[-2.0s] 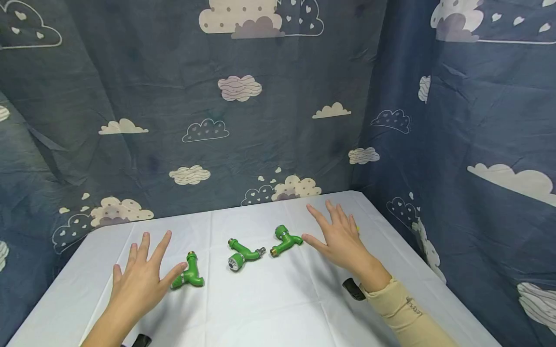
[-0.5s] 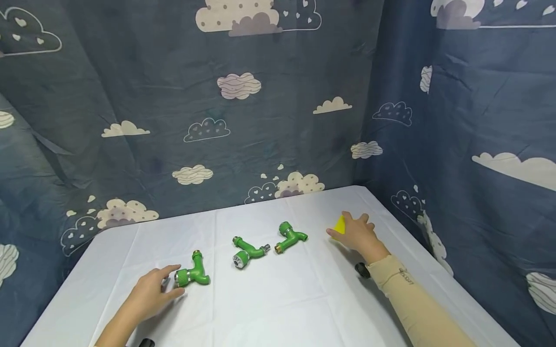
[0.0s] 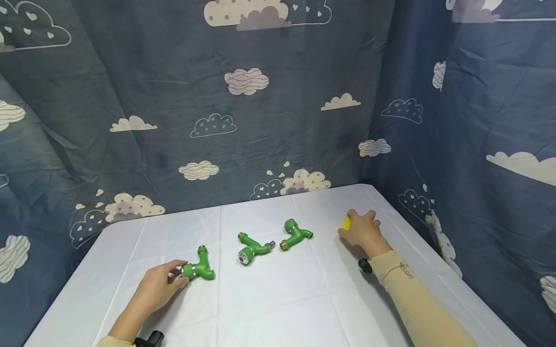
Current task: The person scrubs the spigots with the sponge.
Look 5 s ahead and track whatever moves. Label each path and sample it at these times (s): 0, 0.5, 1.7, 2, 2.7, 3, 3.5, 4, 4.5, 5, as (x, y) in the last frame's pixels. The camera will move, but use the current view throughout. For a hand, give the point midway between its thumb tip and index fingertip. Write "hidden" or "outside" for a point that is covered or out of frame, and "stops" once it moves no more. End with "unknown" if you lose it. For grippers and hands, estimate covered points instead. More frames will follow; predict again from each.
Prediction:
green spigot: (201, 268) (197, 260) (258, 254) (258, 252) (264, 258) (260, 258) (267, 270) (259, 256) stops
yellow sponge: (348, 225) (345, 224) (248, 252) (252, 257) (273, 249) (256, 262) (265, 248) (261, 257) (275, 233) (266, 243)
left hand: (198, 269) (197, 262) (263, 240) (267, 243) (265, 242) (268, 242) (273, 249) (266, 242) stops
right hand: (352, 221) (353, 213) (284, 254) (279, 262) (297, 241) (280, 261) (284, 257) (280, 263) (298, 245) (287, 256)

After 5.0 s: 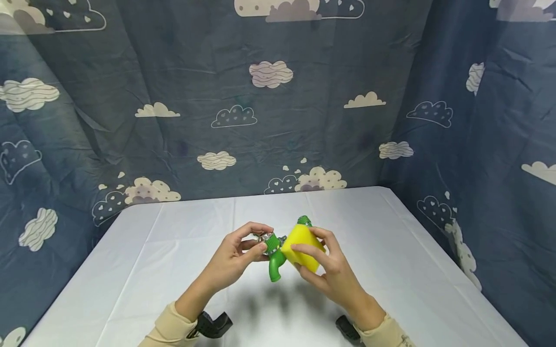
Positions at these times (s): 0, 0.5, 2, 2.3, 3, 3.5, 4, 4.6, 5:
green spigot: (276, 256) (275, 251) (276, 254) (273, 251) (278, 261) (283, 269) (278, 258) (279, 262) (280, 263)
yellow sponge: (302, 248) (309, 242) (308, 249) (313, 244) (310, 247) (305, 248) (297, 260) (310, 246) (299, 258)
left hand: (280, 238) (277, 235) (273, 234) (272, 233) (281, 241) (286, 251) (285, 242) (282, 245) (287, 248)
right hand: (302, 254) (309, 247) (314, 238) (322, 234) (315, 244) (309, 251) (300, 266) (313, 249) (304, 264)

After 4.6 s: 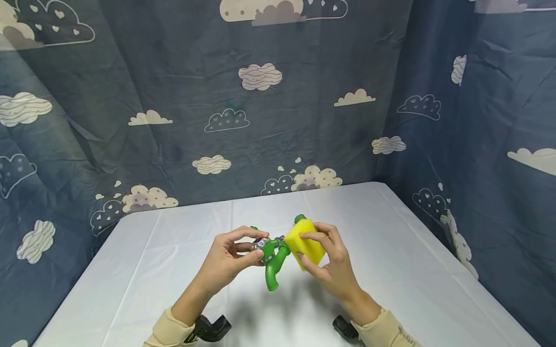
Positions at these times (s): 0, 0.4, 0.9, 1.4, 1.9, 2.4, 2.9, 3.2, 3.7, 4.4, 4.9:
green spigot: (274, 260) (275, 261) (268, 255) (269, 252) (266, 245) (273, 257) (269, 251) (270, 253) (267, 246) (278, 242) (279, 244)
yellow sponge: (305, 244) (293, 256) (299, 247) (298, 247) (298, 250) (292, 259) (303, 245) (294, 254) (297, 256) (304, 247) (311, 243)
left hand: (276, 244) (281, 246) (268, 240) (267, 236) (264, 232) (277, 244) (269, 239) (271, 239) (263, 232) (278, 242) (278, 246)
right hand: (308, 246) (298, 262) (305, 253) (305, 253) (303, 254) (295, 265) (306, 250) (300, 260) (298, 262) (309, 251) (313, 244)

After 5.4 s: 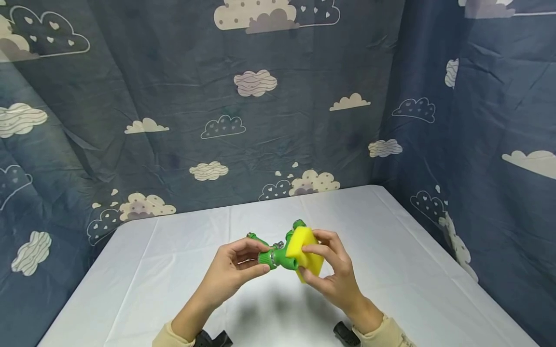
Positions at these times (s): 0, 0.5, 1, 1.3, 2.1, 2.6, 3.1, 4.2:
green spigot: (280, 257) (281, 259) (274, 245) (272, 244) (275, 247) (274, 246) (272, 257) (263, 257)
yellow sponge: (305, 253) (310, 245) (302, 252) (297, 255) (292, 261) (304, 247) (299, 253) (300, 252)
left hand: (278, 258) (277, 259) (275, 250) (271, 249) (282, 247) (278, 247) (281, 255) (279, 253)
right hand: (309, 255) (314, 248) (307, 256) (303, 259) (296, 267) (306, 253) stops

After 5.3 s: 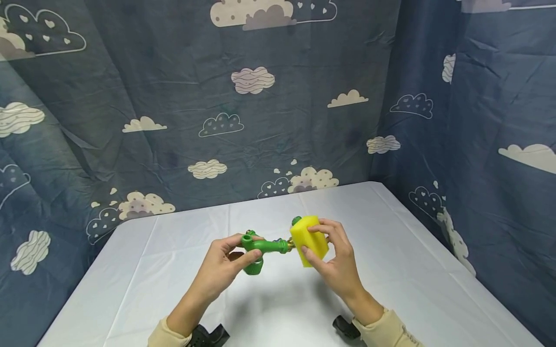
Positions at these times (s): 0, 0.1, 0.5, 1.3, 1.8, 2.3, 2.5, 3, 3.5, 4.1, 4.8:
green spigot: (259, 250) (258, 250) (260, 252) (266, 249) (266, 249) (272, 260) (275, 260) (259, 240) (265, 252) (268, 259) (263, 244)
yellow sponge: (308, 241) (307, 243) (307, 242) (295, 255) (291, 258) (299, 250) (300, 255) (305, 249) (294, 251) (299, 248) (314, 244)
left hand: (273, 248) (273, 249) (272, 249) (271, 244) (277, 250) (278, 257) (281, 257) (263, 237) (278, 253) (281, 261) (270, 244)
right hand: (312, 240) (312, 242) (314, 239) (305, 251) (298, 260) (303, 246) (306, 241) (311, 243) (300, 257) (302, 250) (319, 237)

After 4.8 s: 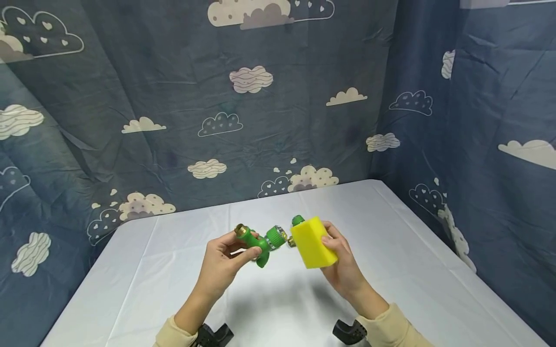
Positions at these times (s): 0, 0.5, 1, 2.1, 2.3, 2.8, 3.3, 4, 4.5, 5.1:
green spigot: (263, 243) (268, 258) (274, 264) (267, 251) (258, 241) (264, 247) (264, 249) (269, 266) (268, 265) (256, 239)
yellow sponge: (314, 243) (299, 247) (296, 248) (304, 252) (307, 246) (303, 246) (304, 245) (295, 254) (298, 251) (295, 261)
left hand: (270, 243) (281, 261) (283, 267) (274, 252) (267, 244) (273, 251) (269, 251) (279, 271) (273, 266) (259, 239)
right hand: (318, 236) (302, 250) (302, 251) (311, 242) (314, 240) (311, 243) (310, 242) (299, 257) (303, 251) (302, 257)

